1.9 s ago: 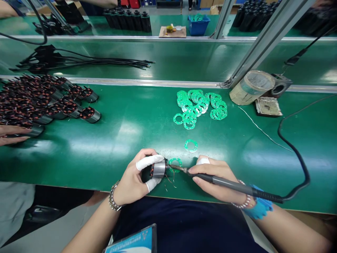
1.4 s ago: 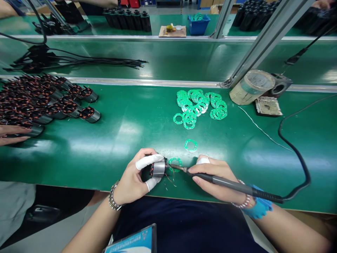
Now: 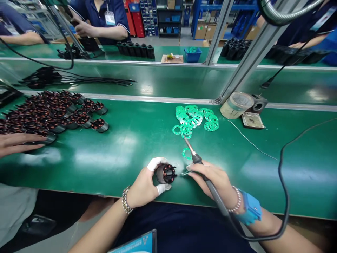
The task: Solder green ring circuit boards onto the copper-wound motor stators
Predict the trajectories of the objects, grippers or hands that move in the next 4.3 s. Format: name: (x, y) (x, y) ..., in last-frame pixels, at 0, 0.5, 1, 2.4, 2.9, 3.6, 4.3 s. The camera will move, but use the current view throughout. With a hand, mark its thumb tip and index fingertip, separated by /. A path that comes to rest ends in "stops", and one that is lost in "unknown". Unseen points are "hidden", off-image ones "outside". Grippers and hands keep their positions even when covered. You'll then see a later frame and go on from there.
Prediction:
soldering iron: (206, 180) (208, 174) (177, 176) (176, 179) (194, 191) (185, 179) (173, 179)
copper-wound motor stator: (165, 174) (164, 174) (162, 175) (162, 174) (161, 174) (163, 175) (162, 181)
green ring circuit board: (185, 172) (183, 170) (165, 173) (164, 172) (165, 171) (163, 171) (162, 179)
left hand: (168, 184)/(166, 163) (173, 185)/(166, 162) (167, 181)/(166, 163) (166, 181)/(164, 163) (168, 179)/(162, 164) (145, 177)/(153, 169) (160, 176)/(155, 177)
right hand: (193, 175)/(189, 171) (186, 176)/(191, 156) (165, 181)/(167, 161) (162, 181)/(161, 165) (183, 185)/(182, 180) (171, 183)/(171, 168) (165, 172)/(157, 172)

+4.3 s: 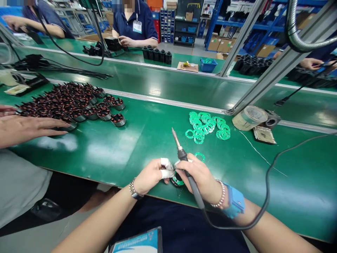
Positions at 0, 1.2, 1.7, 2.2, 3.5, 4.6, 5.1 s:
soldering iron: (190, 179) (227, 191) (228, 189) (199, 184) (229, 196) (194, 183) (195, 189)
left hand: (175, 174)/(171, 175) (177, 171)/(173, 173) (176, 171)/(173, 172) (172, 182)/(176, 178) (174, 175)/(173, 179) (170, 172)/(172, 174) (176, 182)/(175, 177)
right hand: (182, 171)/(176, 170) (205, 185)/(197, 182) (207, 183)/(200, 177) (183, 185)/(181, 171) (205, 188)/(197, 182) (185, 185)/(178, 179) (180, 185)/(182, 171)

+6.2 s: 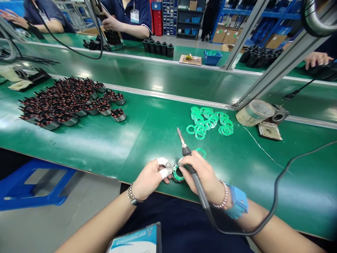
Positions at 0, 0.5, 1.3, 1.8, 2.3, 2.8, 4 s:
soldering iron: (196, 179) (230, 196) (229, 196) (196, 183) (195, 181) (195, 182) (198, 180)
left hand: (175, 169)/(173, 173) (173, 168)/(172, 170) (173, 168)/(172, 171) (172, 168)/(173, 164) (166, 173)/(173, 171) (170, 182)/(175, 171) (170, 177)/(176, 173)
right hand: (185, 170)/(181, 168) (207, 187)/(197, 181) (208, 186)/(200, 179) (181, 182)/(180, 167) (181, 182)/(180, 168) (181, 181)/(181, 167) (183, 181)/(182, 166)

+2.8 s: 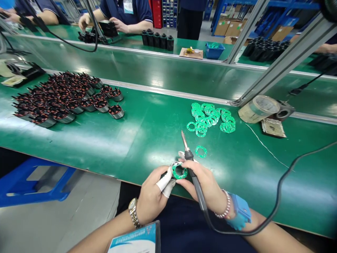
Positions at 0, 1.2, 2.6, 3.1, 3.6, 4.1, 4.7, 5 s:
soldering iron: (195, 181) (198, 179) (196, 178) (212, 163) (202, 178) (195, 178) (228, 188) (242, 185)
copper-wound motor stator: (179, 172) (180, 172) (182, 169) (163, 116) stops
green ring circuit board: (180, 170) (181, 171) (183, 168) (163, 112) stops
copper-wound motor stator: (116, 112) (116, 112) (116, 112) (116, 112) (148, 151) (166, 173) (168, 180) (171, 175)
green ring circuit board: (201, 151) (201, 151) (201, 151) (202, 153) (189, 168) (188, 168) (191, 169) (191, 169)
left hand: (170, 181)/(176, 170) (170, 176)/(176, 171) (174, 181)/(177, 169) (153, 124)/(144, 104) (153, 157)/(149, 150) (168, 185)/(169, 164) (173, 187)/(175, 169) (175, 183)/(178, 166)
right hand: (181, 179)/(181, 166) (184, 180)/(183, 165) (180, 179)/(181, 164) (203, 160)/(201, 150) (197, 175)/(188, 168) (187, 173)/(182, 168) (208, 175)/(202, 173) (216, 178)/(211, 173)

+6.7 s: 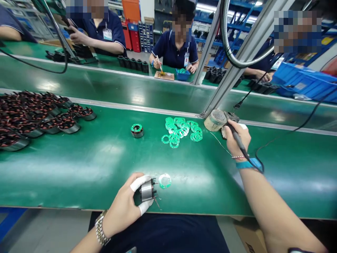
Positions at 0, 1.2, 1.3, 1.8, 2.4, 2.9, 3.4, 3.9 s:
soldering iron: (237, 138) (189, 179) (186, 180) (170, 185) (167, 190) (167, 188) (171, 185) (168, 183)
copper-wound motor stator: (147, 190) (151, 185) (152, 184) (148, 186) (148, 187) (149, 186) (148, 190) (147, 191)
green ring circuit board: (165, 181) (167, 174) (166, 175) (154, 183) (155, 185) (154, 182) (154, 186) (153, 188)
left hand: (149, 196)/(151, 179) (160, 195)/(153, 174) (160, 195)/(153, 173) (156, 193)/(155, 173) (152, 194)/(154, 173) (154, 192)/(153, 172) (146, 189)/(144, 188) (150, 186)/(149, 184)
right hand: (225, 128)/(226, 123) (169, 179)/(173, 165) (167, 182)/(172, 167) (150, 197)/(152, 173) (153, 196)/(149, 180) (152, 194)/(152, 178) (154, 192)/(154, 175) (154, 180)/(150, 171)

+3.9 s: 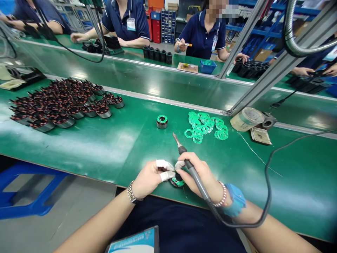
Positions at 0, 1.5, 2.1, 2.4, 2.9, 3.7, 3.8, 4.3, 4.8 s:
soldering iron: (196, 176) (229, 197) (202, 186) (201, 190) (204, 192) (227, 199) (227, 199) (197, 186) (194, 195)
left hand: (176, 175)/(174, 173) (175, 171)/(172, 173) (170, 188)/(174, 188) (174, 179)/(171, 181) (172, 177)/(172, 180) (172, 177)/(171, 180) (172, 177)/(171, 180) (167, 177)/(169, 176) (173, 190)/(170, 190)
right hand: (181, 171)/(179, 162) (205, 190)/(197, 184) (183, 186)/(179, 171) (183, 183)/(180, 171) (187, 181)/(183, 179) (202, 192)/(194, 187) (203, 191)/(194, 187) (184, 185)/(177, 181) (179, 192)/(180, 176)

